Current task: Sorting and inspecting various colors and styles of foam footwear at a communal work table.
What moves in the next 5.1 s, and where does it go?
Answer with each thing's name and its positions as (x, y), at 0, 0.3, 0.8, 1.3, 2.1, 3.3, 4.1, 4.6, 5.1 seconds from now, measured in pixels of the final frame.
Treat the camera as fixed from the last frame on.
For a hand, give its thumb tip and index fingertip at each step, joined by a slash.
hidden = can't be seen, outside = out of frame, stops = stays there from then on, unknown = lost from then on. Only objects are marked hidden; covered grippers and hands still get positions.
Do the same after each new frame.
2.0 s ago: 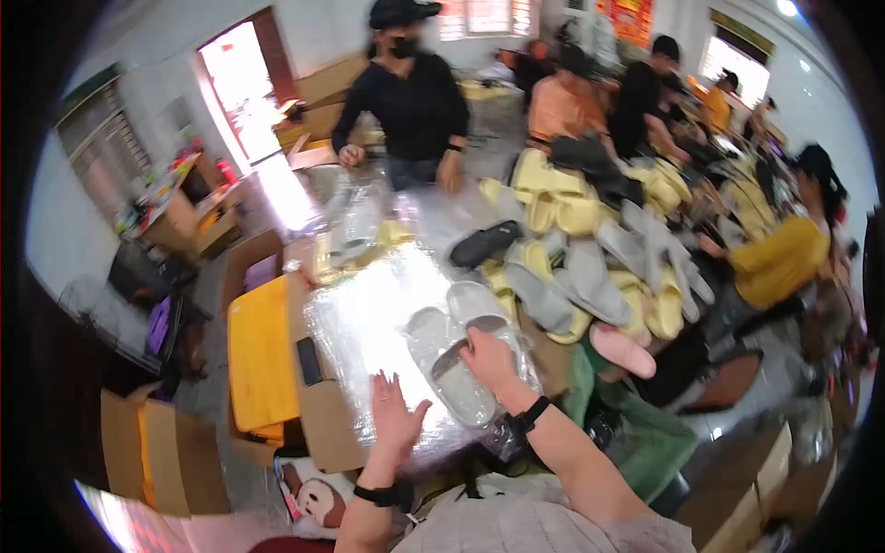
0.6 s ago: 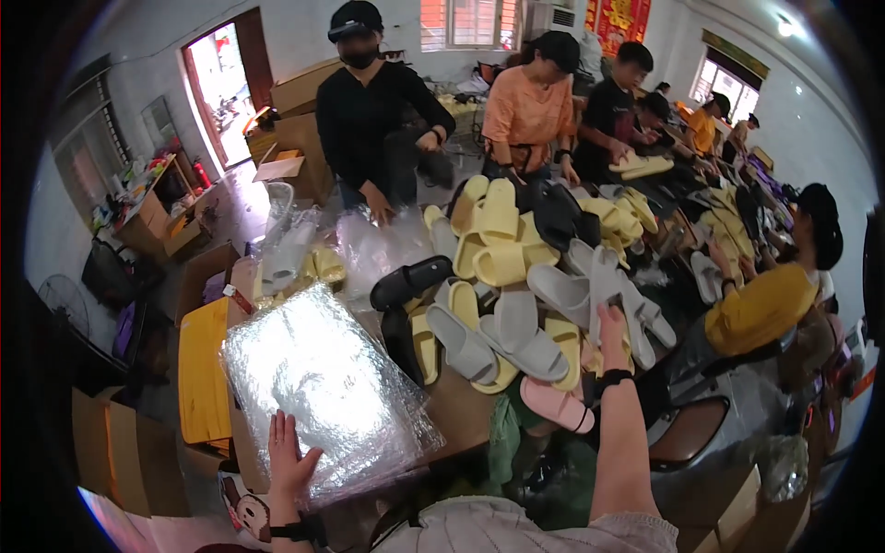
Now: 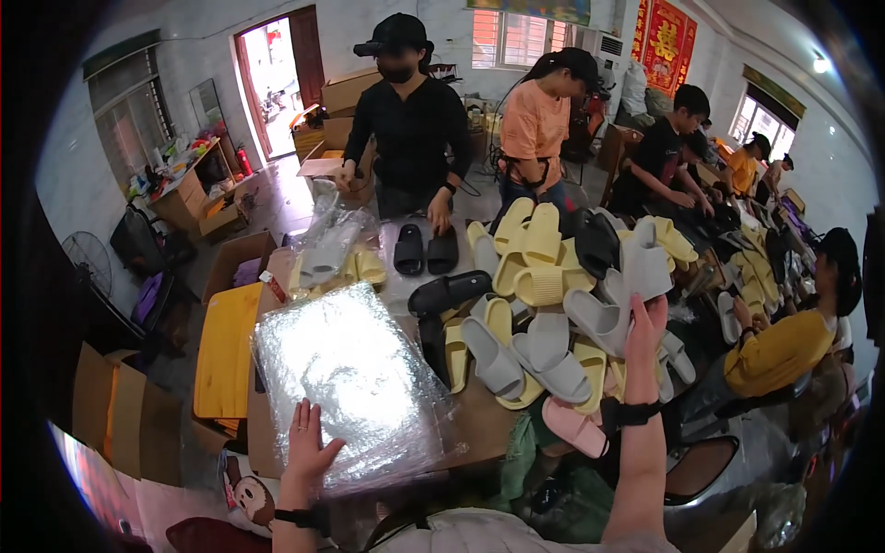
pair of gray foam slippers: (644, 265) (542, 291) (297, 390) (279, 416) (383, 399) (385, 479) (382, 489) (389, 461) (348, 395)
clear plastic bag: (353, 384) (353, 384) (353, 384) (353, 384) (353, 384) (337, 385) (345, 383) (330, 391) (323, 398)
left hand: (344, 444)/(315, 409) (348, 439)/(320, 405) (354, 437)/(328, 403) (350, 428)/(332, 403) (357, 439)/(330, 403) (342, 424)/(354, 413) (347, 426)/(356, 417) (363, 456)/(373, 444) (336, 459)/(341, 437)
right hand: (640, 292)/(651, 279) (546, 302)/(564, 266) (309, 378)/(320, 366) (306, 445)/(311, 423) (392, 398)/(405, 397) (418, 493)/(420, 475) (417, 497)/(415, 483) (392, 463)/(403, 458) (359, 433)/(363, 401)

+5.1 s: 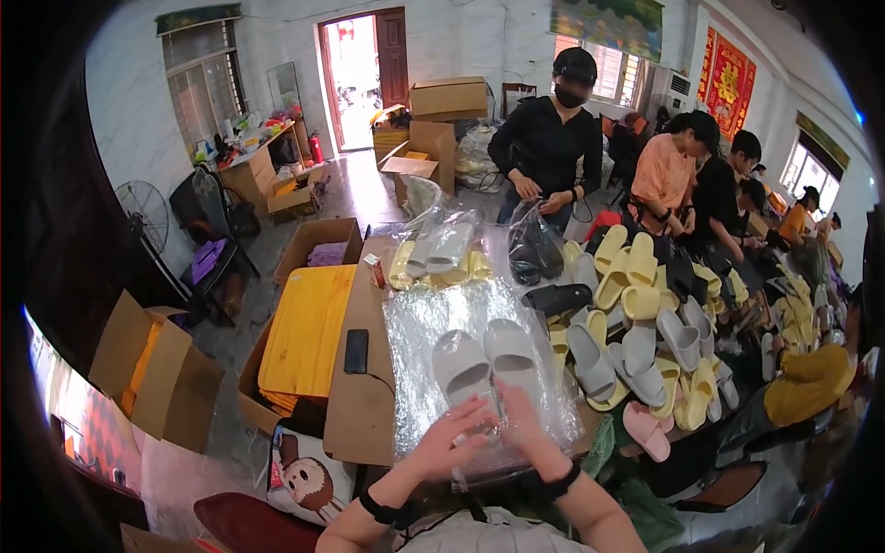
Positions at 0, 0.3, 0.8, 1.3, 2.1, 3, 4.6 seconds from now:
pair of gray foam slippers: (487, 377) (484, 376) (481, 369) (521, 386) (610, 525) (622, 491) hidden
pair of gray foam slippers: (684, 330) (684, 330) (684, 330) (684, 330) (684, 330) (681, 330) (492, 365)
clear plastic bag: (477, 376) (477, 375) (480, 369) (521, 386) (610, 525) (622, 491) hidden
left hand: (483, 437)/(494, 414) (458, 406)/(446, 374) (463, 412)/(452, 377) (465, 415)/(446, 385) (455, 411)/(445, 382) (451, 418)/(439, 389) (465, 416)/(453, 388)
right hand: (491, 415)/(500, 384) (525, 481)/(511, 477) (475, 374)/(495, 371) (522, 388)/(531, 390) (619, 528)/(623, 534) (676, 350)/(692, 355) (522, 347)/(515, 320)

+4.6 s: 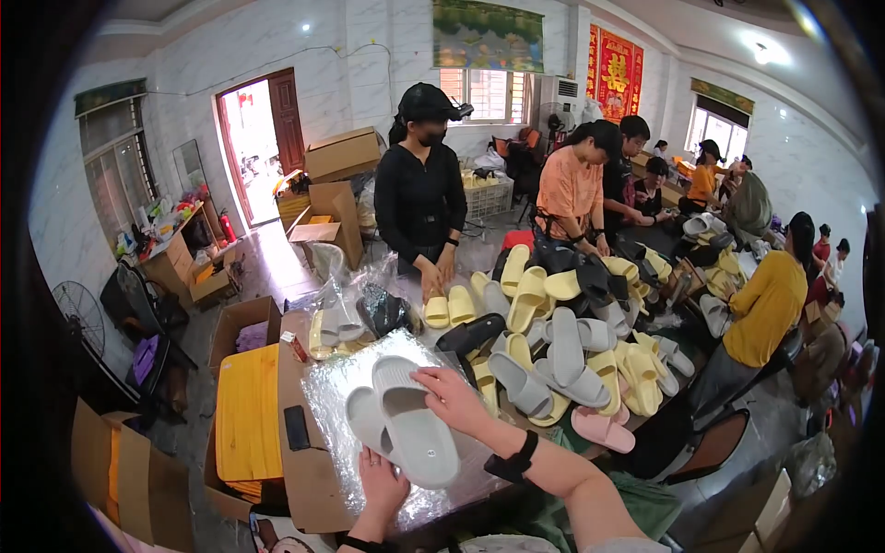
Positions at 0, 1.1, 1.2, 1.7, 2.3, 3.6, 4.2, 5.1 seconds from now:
pair of gray foam slippers: (402, 420) (403, 423) (406, 422) (397, 427) (492, 419) (460, 491) (468, 473) (466, 458)
clear plastic bag: (401, 429) (401, 429) (401, 429) (401, 429) (401, 429) (395, 417) (389, 418) (383, 411)
left hand: (407, 469)/(387, 445) (406, 468)/(385, 448) (408, 467)/(386, 447) (410, 467)/(388, 445) (407, 482)/(379, 448) (399, 446)/(411, 442) (430, 463)/(438, 448) (410, 454)/(416, 435)
right hand: (430, 396)/(415, 373) (402, 437)/(417, 411) (399, 425)/(412, 407) (415, 429)/(423, 424) (502, 429)/(509, 428) (486, 504)/(493, 492) (460, 477)/(470, 470) (455, 468)/(465, 461)

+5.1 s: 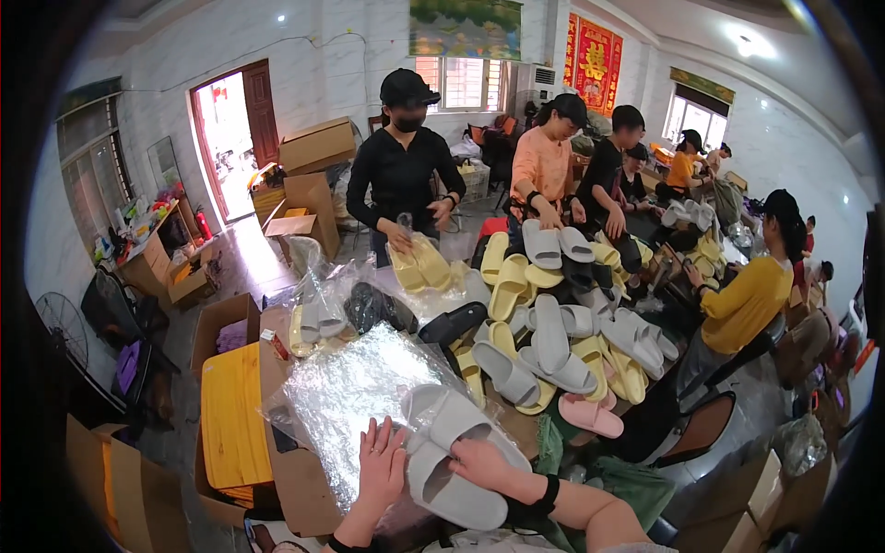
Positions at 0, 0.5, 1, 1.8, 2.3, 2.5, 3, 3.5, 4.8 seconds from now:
pair of gray foam slippers: (458, 452) (456, 460) (456, 463) (422, 449) (405, 418) (409, 425) (399, 422) (423, 413) (589, 478)
clear plastic bag: (371, 408) (382, 415) (371, 415) (384, 421) (387, 423) (400, 428) (395, 422) (423, 413) (589, 478)
left hand: (401, 452)/(406, 432) (410, 460)/(417, 439) (399, 456)/(400, 437) (448, 478)/(459, 453) (413, 493)/(415, 462) (383, 459)/(364, 433) (387, 463)/(361, 435) (390, 462)/(365, 439) (380, 467)/(358, 442)
right hand: (448, 463)/(457, 455) (446, 467)/(453, 459) (469, 459)/(478, 452) (437, 465)/(441, 452) (431, 473)/(423, 444) (489, 522)/(477, 524) (389, 426)/(411, 415) (423, 414)/(432, 412) (609, 409)/(615, 405)

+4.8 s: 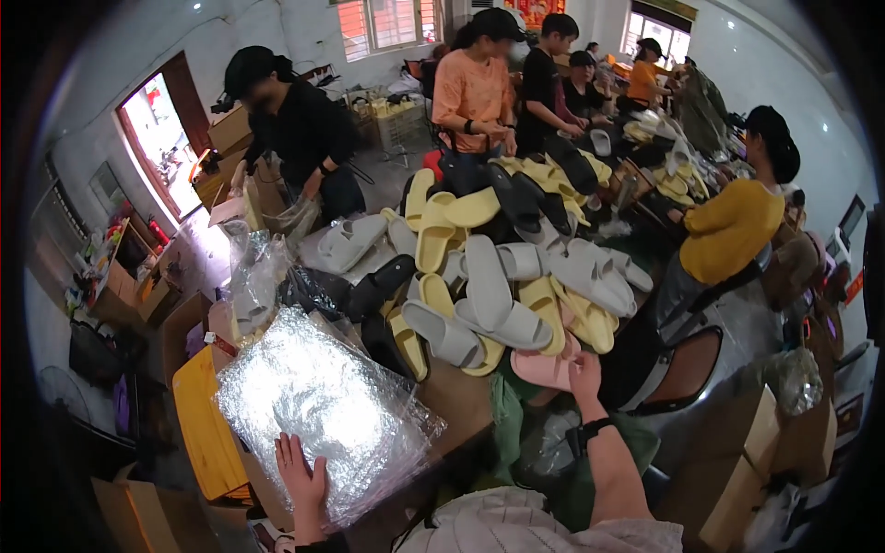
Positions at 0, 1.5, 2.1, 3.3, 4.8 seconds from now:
pair of gray foam slippers: (593, 274) (259, 415) (293, 464) (396, 405) (411, 466)
left hand: (320, 461)/(294, 438) (330, 457)/(299, 438) (319, 447)/(305, 433) (333, 459)/(306, 427) (352, 470)/(339, 439)
right hand: (571, 363)/(578, 356) (274, 417)/(279, 403) (314, 513)/(314, 495) (408, 405)/(420, 401) (431, 483)/(438, 472)

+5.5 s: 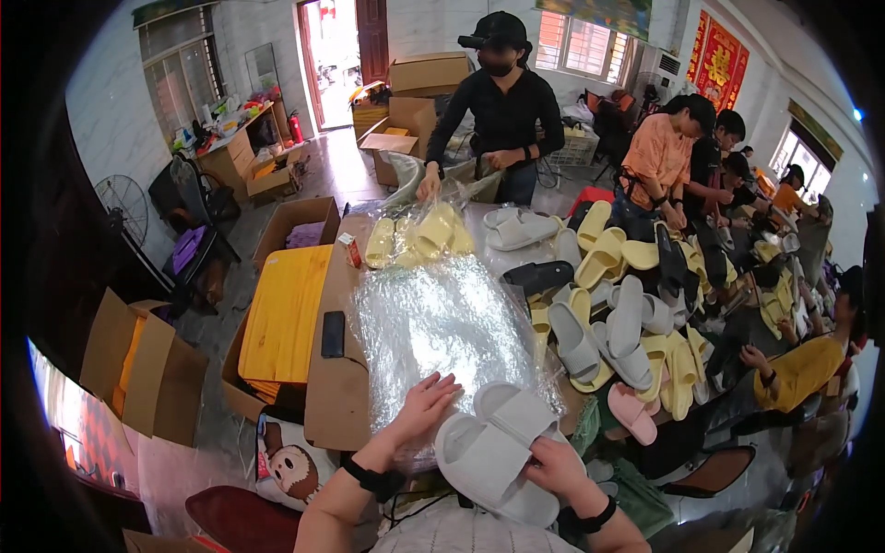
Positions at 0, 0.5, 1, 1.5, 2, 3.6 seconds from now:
pair of gray foam slippers: (501, 449) (507, 421) (469, 355) (461, 360) (457, 348) (604, 475)
clear plastic bag: (449, 353) (450, 356) (458, 358) (457, 365) (460, 349) (604, 475)
left hand: (450, 400)/(459, 386) (472, 417)/(485, 396) (470, 437)/(486, 411) (426, 387)/(415, 360) (430, 398)/(420, 364) (425, 402)/(415, 367)
right hand: (522, 465)/(525, 451) (496, 428)/(509, 424) (468, 387)/(472, 374) (469, 375)/(481, 370) (456, 349)/(470, 344) (627, 411)/(630, 407)

